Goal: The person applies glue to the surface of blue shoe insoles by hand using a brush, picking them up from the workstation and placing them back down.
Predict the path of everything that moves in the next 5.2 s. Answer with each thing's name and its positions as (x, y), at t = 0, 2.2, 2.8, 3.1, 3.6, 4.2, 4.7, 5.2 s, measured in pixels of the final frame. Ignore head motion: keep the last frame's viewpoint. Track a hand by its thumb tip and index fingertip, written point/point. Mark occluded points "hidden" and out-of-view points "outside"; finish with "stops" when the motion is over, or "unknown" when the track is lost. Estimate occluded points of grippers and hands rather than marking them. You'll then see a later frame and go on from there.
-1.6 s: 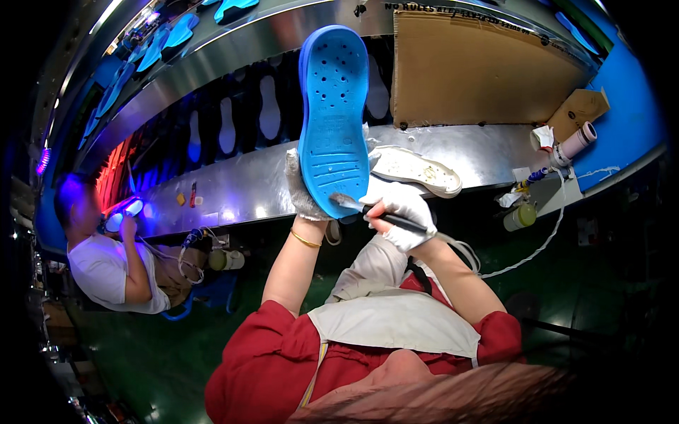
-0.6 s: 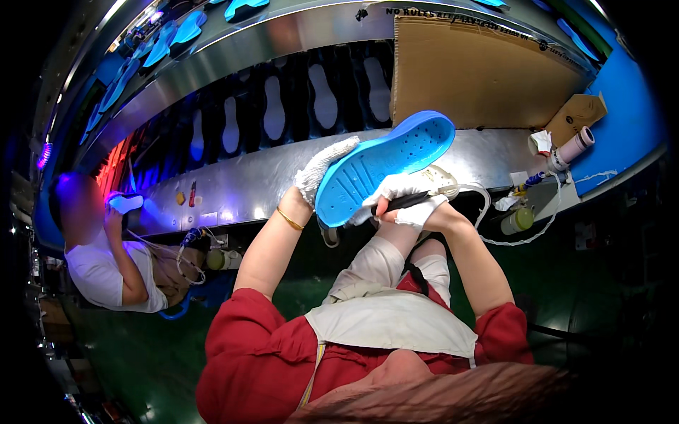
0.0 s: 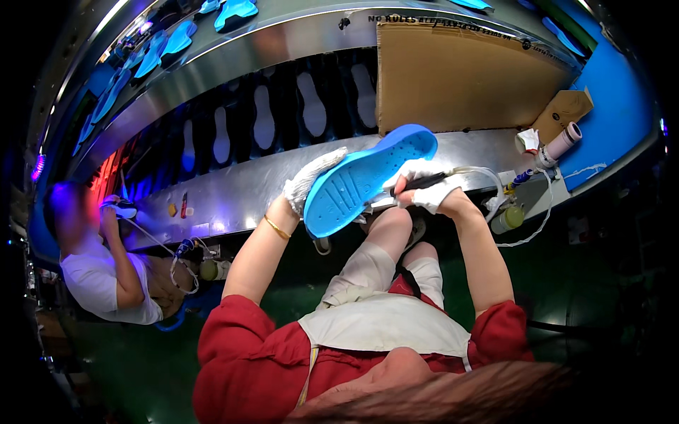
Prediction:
blue shoe insole: hidden (239, 11) (214, 135) (293, 252) (313, 229) (324, 236) (303, 241) (306, 243)
black glue brush with hose: (414, 184) (421, 181) (413, 163) (410, 167) (341, 188) (343, 206) (330, 256) (355, 232)
left hand: (340, 149)/(367, 163) (251, 28)/(243, 27) (119, 100)/(147, 98) (246, 162)/(272, 182) (257, 201)/(300, 177) (264, 213)/(317, 188) (256, 204)/(302, 187) (258, 211)/(310, 195)
right hand: (395, 201)/(394, 192) (414, 188)/(419, 177) (411, 171)/(413, 161) (408, 174)/(413, 165) (334, 194)/(344, 182) (327, 214)/(333, 197) (325, 256)/(323, 249) (351, 237)/(354, 229)

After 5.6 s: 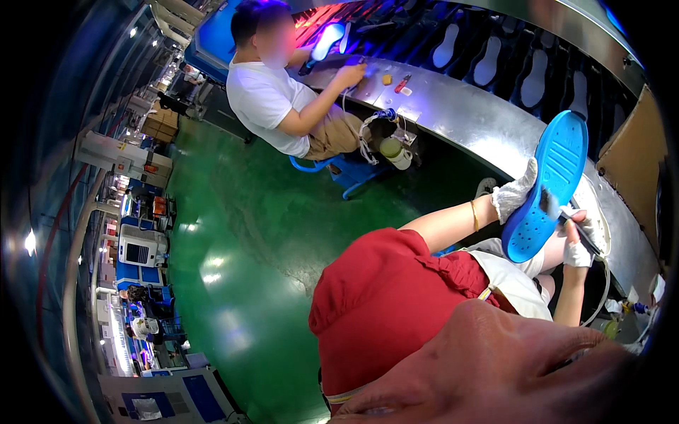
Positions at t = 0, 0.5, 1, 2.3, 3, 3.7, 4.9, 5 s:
blue shoe insole: (547, 188) (545, 134) (549, 110) (576, 152) (564, 94) (554, 209) (568, 170) (568, 174)
black glue brush with hose: (573, 224) (568, 212) (568, 213) (585, 203) (600, 206) (585, 216) (592, 216) (594, 217)
left hand: (531, 161)/(563, 182) (515, 125)/(569, 138) (503, 105)/(575, 102) (594, 129)/(591, 149) (540, 72)/(568, 88) (551, 163)/(571, 180) (535, 133)/(574, 159) (534, 140)/(573, 162)
right hand: (567, 223)/(572, 219) (563, 211)/(566, 207) (564, 212)/(563, 204) (571, 210)/(575, 206) (590, 209)/(598, 206) (582, 209)/(589, 203) (588, 211)/(590, 208) (590, 211)/(591, 208)

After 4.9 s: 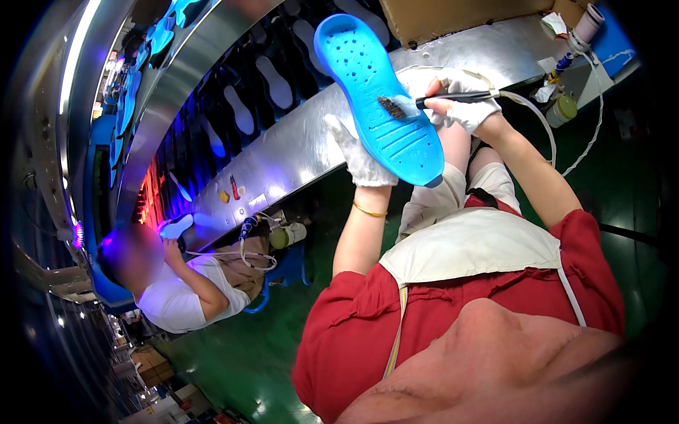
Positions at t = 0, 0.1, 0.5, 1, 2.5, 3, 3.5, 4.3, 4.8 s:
blue shoe insole: (378, 101) (382, 101) (359, 72) (333, 64) (336, 60) (377, 61) (399, 80) (395, 85) (379, 76)
black glue brush with hose: (437, 101) (439, 100) (436, 113) (420, 144) (438, 139) (420, 128) (439, 98) (453, 43) (445, 99)
left hand: (321, 122)/(372, 84) (329, 125)/(374, 88) (325, 111)/(365, 75) (305, 110)/(339, 60) (291, 82)/(337, 43) (323, 59)/(362, 55) (361, 57)/(385, 67) (356, 81)/(395, 76) (338, 85)/(379, 73)
right hand: (428, 105)/(428, 98) (429, 104)/(428, 98) (425, 126)/(425, 117) (418, 147)/(415, 139) (431, 157)/(432, 150) (427, 145)/(422, 140) (442, 123)/(436, 118) (453, 53)/(450, 46) (445, 102)/(444, 103)

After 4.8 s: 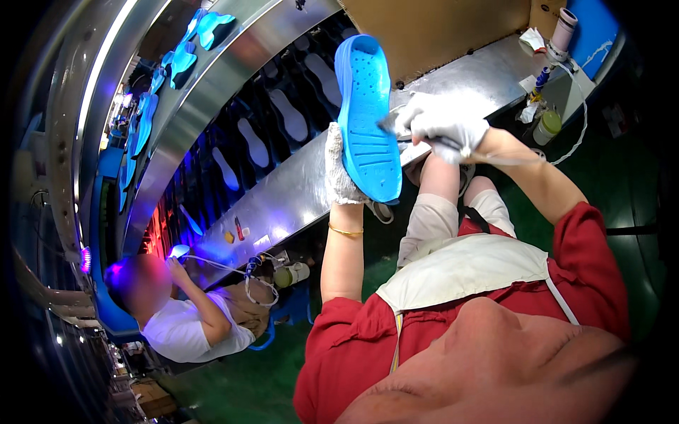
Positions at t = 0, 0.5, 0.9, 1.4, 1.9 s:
blue shoe insole: (367, 119) (362, 124) (342, 123) (353, 124) outside
black glue brush with hose: (426, 135) (439, 112) (404, 190) (402, 173) (463, 99)
left hand: (330, 129)/(367, 116) (330, 146)/(365, 125) (312, 151)/(346, 116) (316, 153)/(351, 122) outside
right hand: (428, 138)/(425, 139) (435, 119)/(429, 116) (403, 201)/(397, 191) (406, 180)/(400, 173) (460, 106)/(457, 91)

